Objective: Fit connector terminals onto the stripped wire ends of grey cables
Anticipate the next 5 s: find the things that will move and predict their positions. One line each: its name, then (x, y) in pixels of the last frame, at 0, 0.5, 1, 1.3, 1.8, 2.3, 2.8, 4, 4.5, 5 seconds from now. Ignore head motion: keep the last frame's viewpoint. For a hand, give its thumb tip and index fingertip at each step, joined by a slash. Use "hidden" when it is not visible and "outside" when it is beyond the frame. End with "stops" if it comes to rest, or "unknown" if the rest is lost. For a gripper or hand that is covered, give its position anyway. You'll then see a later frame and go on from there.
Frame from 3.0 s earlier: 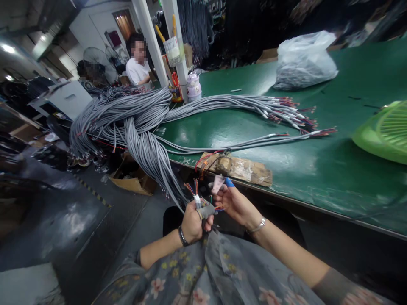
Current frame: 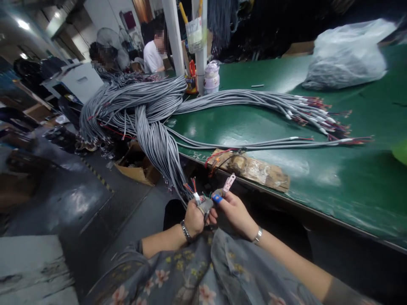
grey cables with stripped wire ends: (198, 200) (198, 198) (204, 195) (207, 191) (209, 192) (206, 195) stops
left hand: (213, 198)/(212, 209) (211, 195)/(211, 204) (222, 197)/(220, 205) (224, 194)/(225, 203) (227, 195)/(224, 203) (224, 197)/(224, 207) (223, 193)/(223, 203) (224, 195)/(222, 205) (221, 192)/(220, 201) (222, 192)/(220, 202)
right hand: (211, 195)/(214, 199) (212, 195)/(214, 199) (241, 178)/(224, 184) (234, 178)/(231, 187) (233, 172)/(223, 180) (231, 177)/(222, 180) (233, 173)/(222, 179) (237, 176)/(223, 183) (235, 176)/(221, 180) unknown

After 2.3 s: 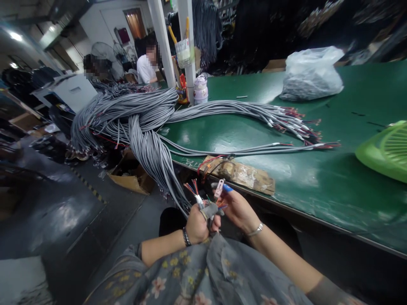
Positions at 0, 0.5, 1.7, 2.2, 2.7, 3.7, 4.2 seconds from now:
left hand: (216, 202)/(217, 212) (216, 199)/(216, 208) (216, 201)/(215, 210) (213, 198)/(213, 207) (214, 197)/(213, 208) (217, 211)/(214, 222) (217, 208)/(215, 219)

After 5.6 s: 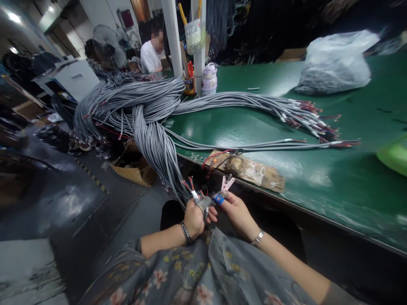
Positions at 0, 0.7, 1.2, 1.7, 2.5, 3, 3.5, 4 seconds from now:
grey cables with stripped wire ends: (196, 197) (206, 192) (206, 196) (203, 193) (200, 197) (203, 193) (202, 196) (210, 208)
left hand: (211, 195)/(210, 205) (225, 194)/(225, 205) (224, 197)/(223, 209) (221, 190)/(221, 202) (219, 195)/(220, 206) (220, 189)/(221, 200) (220, 194)/(221, 205) (228, 209)/(223, 220)
right hand: (213, 196)/(217, 201) (230, 174)/(222, 183) (233, 173)/(221, 182) (231, 178)/(215, 184) (230, 177)/(221, 182) (230, 177)/(215, 184) (237, 178)/(221, 185) (218, 203)/(219, 206)

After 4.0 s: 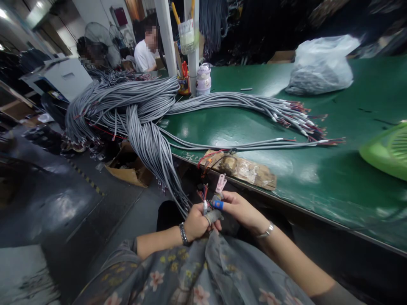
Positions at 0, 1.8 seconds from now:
grey cables with stripped wire ends: (205, 208) (200, 196)
left hand: (223, 209)/(218, 219) (218, 195)/(217, 205)

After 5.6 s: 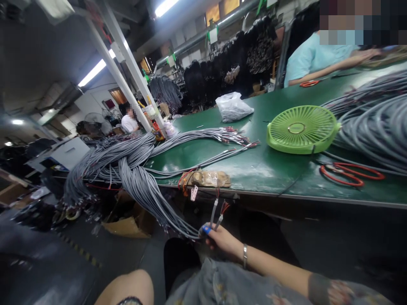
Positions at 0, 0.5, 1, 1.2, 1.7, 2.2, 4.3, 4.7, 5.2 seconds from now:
grey cables with stripped wire ends: (212, 224) (201, 225) (187, 226) (186, 225) (184, 231) (185, 220) (182, 221) (181, 219) (186, 210)

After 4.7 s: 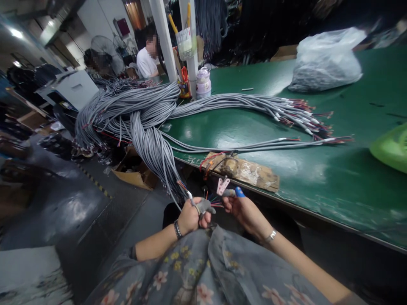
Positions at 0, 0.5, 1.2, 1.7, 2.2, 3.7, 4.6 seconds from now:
grey cables with stripped wire ends: (195, 204) (204, 198) (200, 202) stops
left hand: (211, 200)/(211, 211) (224, 202)/(224, 213) (220, 203)/(222, 216) (221, 202)/(222, 213) (217, 198)/(220, 210) stops
right hand: (232, 187)/(224, 196) (225, 176)/(216, 185) (226, 180)/(218, 186) stops

